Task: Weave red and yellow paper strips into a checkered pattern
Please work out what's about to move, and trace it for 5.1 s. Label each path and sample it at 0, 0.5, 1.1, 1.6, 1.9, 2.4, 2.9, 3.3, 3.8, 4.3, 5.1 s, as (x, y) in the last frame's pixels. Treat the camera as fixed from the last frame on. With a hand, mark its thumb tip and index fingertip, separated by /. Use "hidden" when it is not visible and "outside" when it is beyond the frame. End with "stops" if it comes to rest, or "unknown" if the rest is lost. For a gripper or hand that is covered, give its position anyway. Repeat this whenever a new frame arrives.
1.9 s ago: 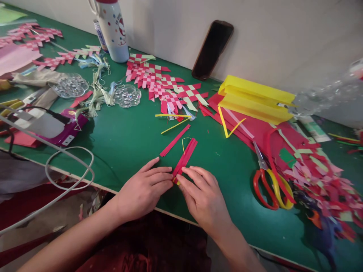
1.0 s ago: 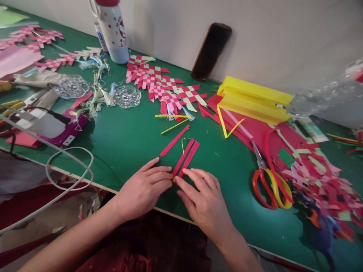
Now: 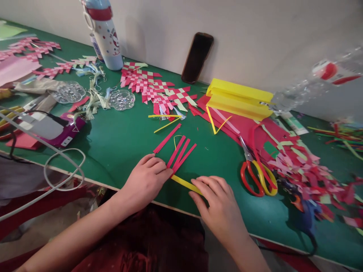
folded red paper strip: (183, 157) (184, 158) (183, 157) (184, 155) (189, 169) (199, 167) (232, 150) (220, 166) (216, 189) (243, 184) (185, 192)
folded yellow paper strip: (187, 184) (192, 186) (190, 178) (193, 182) (190, 184) (188, 181) (188, 183) (188, 183) (189, 184) (189, 185) (191, 176)
left hand: (169, 174)/(172, 174) (171, 176)/(172, 174) (169, 173)/(174, 171) (170, 173)/(171, 173) (169, 173)/(171, 172) (167, 173)/(171, 171) (167, 171)/(170, 171) (164, 170)/(172, 165) (169, 175)/(174, 173) stops
right hand: (193, 192)/(192, 183) (198, 188)/(198, 183) (199, 188)/(195, 174) (185, 166)/(177, 164) (191, 174)/(183, 172) (213, 185)/(209, 180) (244, 173)/(245, 166) (229, 181)/(221, 172) (220, 196)/(214, 192) (237, 183)/(237, 179) (191, 194)/(181, 193)

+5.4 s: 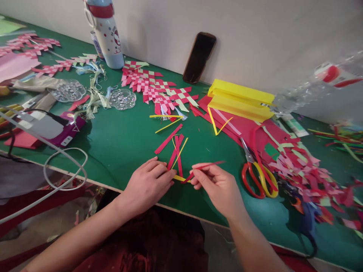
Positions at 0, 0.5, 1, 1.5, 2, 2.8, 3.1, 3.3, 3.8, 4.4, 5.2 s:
folded red paper strip: (186, 175) (179, 158) (174, 155) (177, 155) (177, 155) (186, 160) (186, 160) (184, 161) (183, 164) (179, 160) (181, 154)
folded yellow paper strip: (180, 178) (190, 172) (190, 171) (191, 177) (192, 177) (192, 181) (191, 182) (189, 180) (191, 184) (190, 181) (188, 183)
left hand: (172, 180)/(176, 174) (170, 184)/(176, 180) (169, 186)/(168, 179) (169, 186)/(169, 179) (163, 176)/(169, 176) (163, 177)/(172, 176) (166, 177)/(172, 176) (168, 177)/(173, 176) (165, 175)/(172, 177) (162, 176)/(171, 179) (166, 179)/(175, 179)
right hand: (194, 171)/(191, 172) (179, 163)/(183, 167) (175, 170)/(176, 162) (220, 163)/(213, 160) (182, 194)/(178, 181) (197, 189)/(194, 187) (212, 179)/(207, 171) (193, 167)/(186, 161) (187, 164)/(183, 161) (183, 154)/(181, 155) (186, 166)/(180, 161)

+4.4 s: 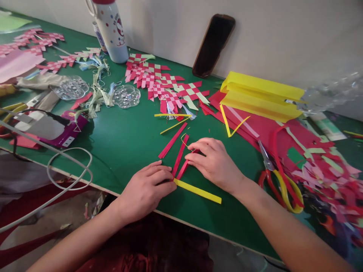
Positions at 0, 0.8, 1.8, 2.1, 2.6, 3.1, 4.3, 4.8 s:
folded red paper strip: (185, 165) (188, 159) (185, 158) (187, 160) stops
folded yellow paper strip: (197, 191) (195, 194) (189, 190) (191, 191) (184, 185) (186, 186) (192, 187) (191, 191)
left hand: (166, 183)/(176, 187) (170, 187)/(180, 186) (169, 186)/(181, 188) (170, 186)/(181, 188) (165, 183)/(179, 182) (167, 190)/(179, 186) stops
right hand: (190, 159)/(188, 159) (193, 173)/(186, 167) (190, 178)/(183, 171) (193, 178)/(184, 169) (185, 187)/(179, 175) (185, 188)/(179, 176) (188, 189)/(184, 181) (192, 178)/(185, 172)

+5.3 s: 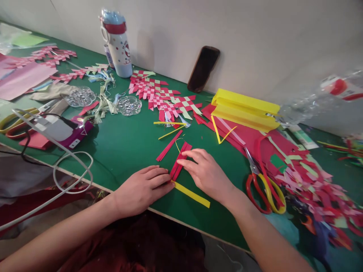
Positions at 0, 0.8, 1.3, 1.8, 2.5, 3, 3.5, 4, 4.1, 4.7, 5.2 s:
folded red paper strip: (180, 163) (180, 172) (180, 173) (179, 174) (180, 175) (180, 174) (180, 175) (180, 174) (180, 174) (178, 172) (178, 168)
right hand: (187, 167)/(177, 163) (186, 165)/(184, 169) (183, 169)/(183, 170) (183, 169)/(187, 174) (183, 166)/(186, 169) (185, 167)/(187, 170) (185, 168)/(186, 171) (186, 169)/(187, 173) (185, 169)/(188, 173) (179, 164)/(183, 167) (181, 159)/(185, 162)

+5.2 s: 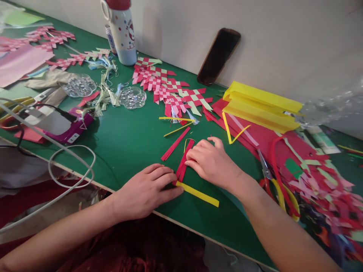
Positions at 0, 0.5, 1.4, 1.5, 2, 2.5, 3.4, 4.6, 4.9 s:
folded red paper strip: (184, 169) (185, 160) (190, 158) (190, 158) stops
folded yellow paper strip: (198, 194) (199, 195) (192, 192) (192, 192) (193, 194) (188, 190) (180, 185) (180, 185) (188, 189)
left hand: (168, 194)/(183, 190) (168, 197)/(183, 191) (177, 182)/(188, 175) (177, 182)/(188, 177) (184, 189)/(185, 186) (183, 188)/(185, 185) (176, 211)/(181, 192) (178, 219)/(181, 187) (181, 221)/(181, 187)
right hand: (187, 160)/(191, 163) (194, 148)/(195, 150) (192, 194)/(190, 191) (193, 194)/(191, 192) (192, 195)/(191, 194) (193, 194)/(186, 186) (193, 194)/(180, 184) (193, 194)/(180, 184) (196, 191)/(185, 179)

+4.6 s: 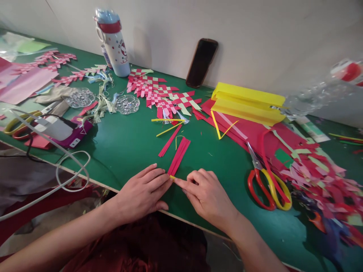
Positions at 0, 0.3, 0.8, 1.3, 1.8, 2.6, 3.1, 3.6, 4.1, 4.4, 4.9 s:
folded yellow paper strip: (172, 178) (179, 181) (189, 188) (189, 186) (189, 186) (189, 186) (190, 187) (184, 183) (192, 187) stops
right hand: (184, 187)/(172, 178) (186, 183)/(177, 172) (183, 159)/(178, 158) (179, 163)/(183, 163) (176, 161)/(181, 164) (178, 155)/(181, 159) (182, 147)/(185, 151) (183, 173)/(173, 165) (191, 152)/(182, 146) (185, 161)/(177, 153) (189, 143)/(183, 137)

